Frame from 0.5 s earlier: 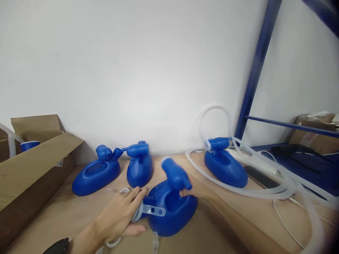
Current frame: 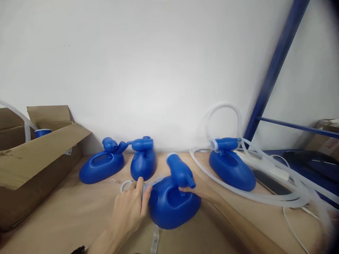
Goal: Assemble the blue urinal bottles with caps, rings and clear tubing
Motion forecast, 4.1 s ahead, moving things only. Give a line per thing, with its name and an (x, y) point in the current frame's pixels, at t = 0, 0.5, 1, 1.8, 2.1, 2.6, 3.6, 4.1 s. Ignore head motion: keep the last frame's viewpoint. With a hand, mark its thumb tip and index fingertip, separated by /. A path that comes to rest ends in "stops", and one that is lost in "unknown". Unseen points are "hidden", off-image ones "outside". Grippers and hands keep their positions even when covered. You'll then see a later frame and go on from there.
clear corrugated tube with cap: (142, 188) (149, 181) (136, 193) (111, 218) hidden hidden hidden outside
left hand: (145, 186)/(143, 187) (147, 179)/(149, 167) (153, 177)/(159, 176) (152, 183)/(155, 184) (152, 184)/(156, 184) (149, 188)/(154, 184) (152, 184)/(153, 188) (153, 183)/(152, 184)

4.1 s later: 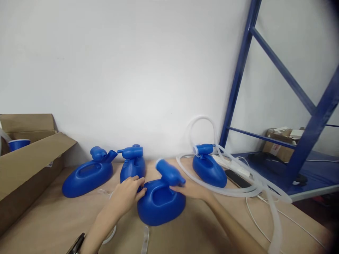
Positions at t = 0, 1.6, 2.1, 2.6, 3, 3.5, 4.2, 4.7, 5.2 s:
clear corrugated tube with cap: (276, 229) (211, 240) (150, 218) (144, 211) (250, 215) (238, 235) (223, 223) (219, 222) (238, 220)
blue urinal bottle: (160, 203) (157, 202) (155, 201) (155, 200) (153, 198) (153, 196) (157, 197) (158, 205) (158, 205)
blue funnel cup with spout: (169, 173) (175, 171) (174, 171) (174, 172) (170, 168) (169, 168) (164, 167) (158, 173) (155, 173)
left hand: (144, 187)/(143, 189) (143, 183)/(143, 184) (143, 183)/(143, 184) (143, 183)/(142, 185) (141, 182)/(140, 181) (140, 182)/(139, 182) (145, 186)/(140, 173) (159, 176)/(156, 162) (156, 175)/(153, 162)

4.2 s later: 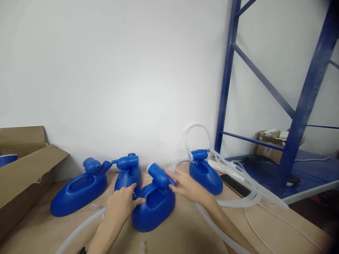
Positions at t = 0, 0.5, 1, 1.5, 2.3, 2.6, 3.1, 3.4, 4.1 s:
clear corrugated tube with cap: (220, 233) (215, 232) (232, 228) (225, 234) (210, 223) (211, 218) (216, 232) (226, 232) (236, 234)
blue urinal bottle: (153, 209) (151, 218) stops
blue funnel cup with spout: (159, 176) (153, 182) (150, 183) (150, 183) (152, 184) (147, 174) (144, 189) (148, 195) (155, 194)
left hand: (140, 197)/(135, 184) (154, 186)/(151, 171) (151, 186)/(148, 171) (154, 191)/(147, 173) (155, 195)/(152, 173) (148, 181)/(140, 155) (149, 197)/(135, 167) (150, 205)/(142, 179) (143, 201)/(150, 188)
right hand: (169, 184)/(164, 170) (162, 192)/(158, 174) (178, 190)/(170, 182) (168, 184)/(169, 191) (162, 176)/(164, 189) (167, 175)/(164, 173) (170, 188)/(163, 178) (177, 192)/(171, 185) (182, 205)/(177, 191)

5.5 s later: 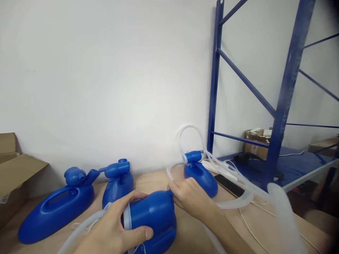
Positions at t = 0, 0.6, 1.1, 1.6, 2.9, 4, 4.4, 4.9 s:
clear corrugated tube with cap: (215, 241) (223, 234) (219, 236) (220, 237) (205, 227) (212, 233) (212, 232) (207, 226)
blue funnel cup with spout: (150, 214) (142, 206) (141, 204) (143, 205) (135, 211) (139, 207) stops
left hand: (147, 224)/(143, 196) (137, 218)/(140, 188) (139, 216)/(139, 187) (137, 213)/(143, 193) (135, 225)/(136, 190) (139, 223)/(139, 188) (139, 221)/(137, 187) (142, 221)/(146, 187)
right hand: (175, 193)/(173, 194) (174, 196)/(172, 192) (171, 190)/(173, 196) (173, 199)/(173, 201) (174, 190)/(173, 190) (168, 187)/(164, 184) (167, 185)/(165, 185) (167, 187)/(162, 181)

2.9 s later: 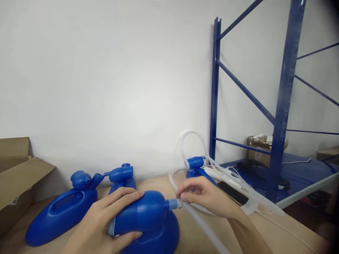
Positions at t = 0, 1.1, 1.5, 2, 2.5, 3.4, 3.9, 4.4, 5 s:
clear corrugated tube with cap: (207, 230) (213, 236) (213, 235) (208, 229) (219, 242) (189, 246) (178, 245) (182, 232) (123, 251)
blue urinal bottle: (157, 238) (157, 238) (157, 238) (157, 238) (149, 234) (152, 247) (149, 243) (162, 209) (183, 186)
blue funnel cup with spout: (140, 212) (143, 210) (147, 211) (146, 209) (129, 197) (150, 212) (152, 206) (167, 178) (191, 164)
left hand: (140, 227)/(141, 193) (144, 225)/(144, 191) (143, 224)/(141, 191) (146, 224)/(150, 191) (127, 204)/(121, 180) (141, 214)/(139, 180) (146, 200)/(142, 188) (126, 191)/(128, 173) (99, 188)/(98, 174)
right hand: (177, 193)/(175, 194) (171, 190)/(167, 188) (170, 189)/(168, 189) (170, 190)/(165, 185) (162, 204)/(157, 194) (164, 223)/(160, 223) (161, 219)/(159, 218) (169, 191)/(170, 191) (187, 171)/(190, 178)

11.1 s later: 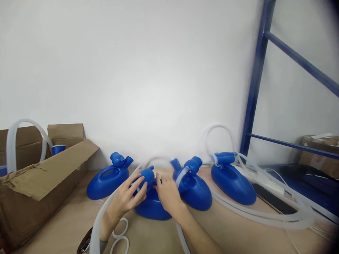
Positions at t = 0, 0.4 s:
left hand: (142, 184)/(147, 183) (134, 174)/(137, 170)
right hand: (155, 185)/(156, 173) (159, 176)/(157, 159)

